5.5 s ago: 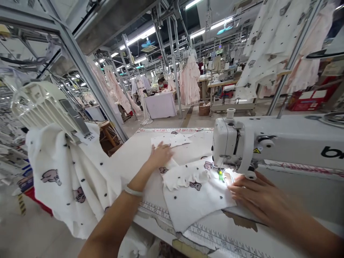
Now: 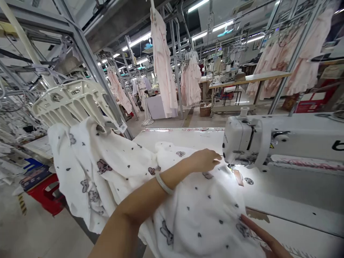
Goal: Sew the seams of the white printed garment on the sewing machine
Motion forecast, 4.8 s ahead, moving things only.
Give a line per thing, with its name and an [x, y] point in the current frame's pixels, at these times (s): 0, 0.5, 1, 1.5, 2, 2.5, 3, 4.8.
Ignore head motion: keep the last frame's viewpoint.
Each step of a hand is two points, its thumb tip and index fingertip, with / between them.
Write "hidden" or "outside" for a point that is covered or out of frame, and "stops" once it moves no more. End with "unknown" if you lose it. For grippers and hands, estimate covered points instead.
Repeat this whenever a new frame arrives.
white printed garment: [172, 201] [172, 201] [175, 196] [158, 178] [157, 177] [158, 176] [157, 176] [163, 178]
left hand: [218, 162]/[220, 162] [220, 169]/[214, 168] [226, 174]/[224, 176] [224, 177]/[222, 178] [224, 177]/[223, 178] [222, 177]/[222, 176] [224, 177]/[223, 177] [220, 190]/[227, 191]

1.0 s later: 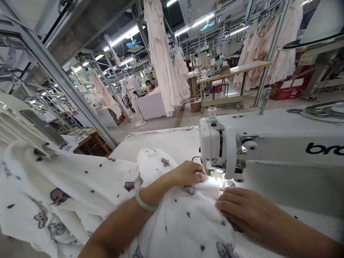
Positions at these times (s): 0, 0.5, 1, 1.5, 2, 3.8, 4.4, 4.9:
white printed garment: [150, 215] [132, 195] [132, 194] [132, 193] [131, 193] [131, 199] [131, 197] [135, 193]
left hand: [207, 180]/[205, 183] [204, 184]/[204, 185] [205, 183]/[205, 184] [204, 184]/[204, 182] [205, 184]/[205, 183] [197, 204]/[205, 205] [206, 211]/[216, 212] [214, 209]/[217, 193]
right hand: [224, 211]/[221, 219] [226, 207]/[211, 208] [222, 207]/[209, 197] [220, 204]/[204, 186] [221, 206]/[204, 188] outside/[214, 249] [231, 239]/[222, 245] [230, 246]/[215, 244]

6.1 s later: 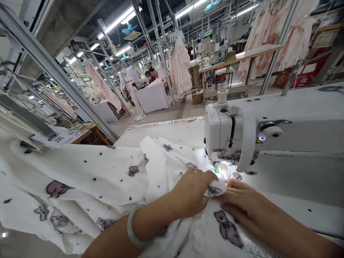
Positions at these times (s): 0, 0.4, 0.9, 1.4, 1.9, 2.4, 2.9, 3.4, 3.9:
left hand: [200, 194]/[216, 182] [203, 188]/[214, 174] [209, 206]/[215, 197] [210, 191]/[214, 184] [212, 174]/[205, 179] [210, 184]/[212, 188] [210, 188]/[211, 193] [210, 196]/[215, 195] [207, 190]/[217, 187]
right hand: [221, 202]/[206, 196] [230, 204]/[229, 205] [230, 211]/[229, 218] [229, 200]/[226, 199] [223, 188]/[217, 178] [227, 190]/[223, 191] [231, 192]/[234, 201] [234, 189]/[232, 194] [230, 189]/[225, 186]

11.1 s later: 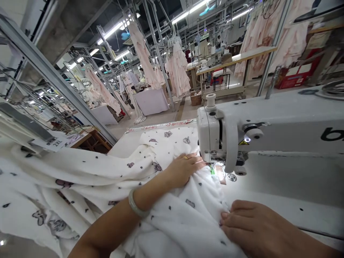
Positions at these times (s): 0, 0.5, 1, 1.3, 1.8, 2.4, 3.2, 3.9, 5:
left hand: [189, 169]/[203, 169] [211, 188]/[216, 180] [204, 176]/[208, 177] [205, 187]/[212, 184] [207, 181]/[209, 182] [205, 181]/[191, 188] [215, 199]/[211, 192] [210, 201]/[214, 200] [212, 186]/[213, 188]
right hand: [228, 228]/[232, 247] [227, 225]/[221, 237] [223, 204]/[218, 217] [224, 201]/[217, 215] [222, 190]/[211, 191] [226, 198]/[216, 200] [228, 209]/[226, 216] [226, 198]/[219, 196] [228, 191]/[220, 193]

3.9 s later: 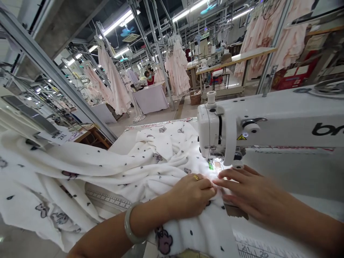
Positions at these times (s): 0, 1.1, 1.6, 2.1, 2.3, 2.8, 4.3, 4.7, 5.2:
left hand: [208, 195]/[212, 194] [211, 181]/[212, 183] [204, 179]/[209, 177] [194, 189]/[205, 177] [188, 183]/[191, 177] [204, 192]/[202, 193] [204, 186]/[213, 182] [214, 199]/[214, 198] [208, 188]/[210, 185]
right hand: [225, 192]/[217, 190] [227, 185]/[218, 188] [224, 187]/[218, 180] [224, 207]/[210, 195] [225, 222]/[207, 205] [227, 223]/[216, 221] [228, 207]/[221, 209] [226, 209]/[234, 217] [224, 200]/[224, 203]

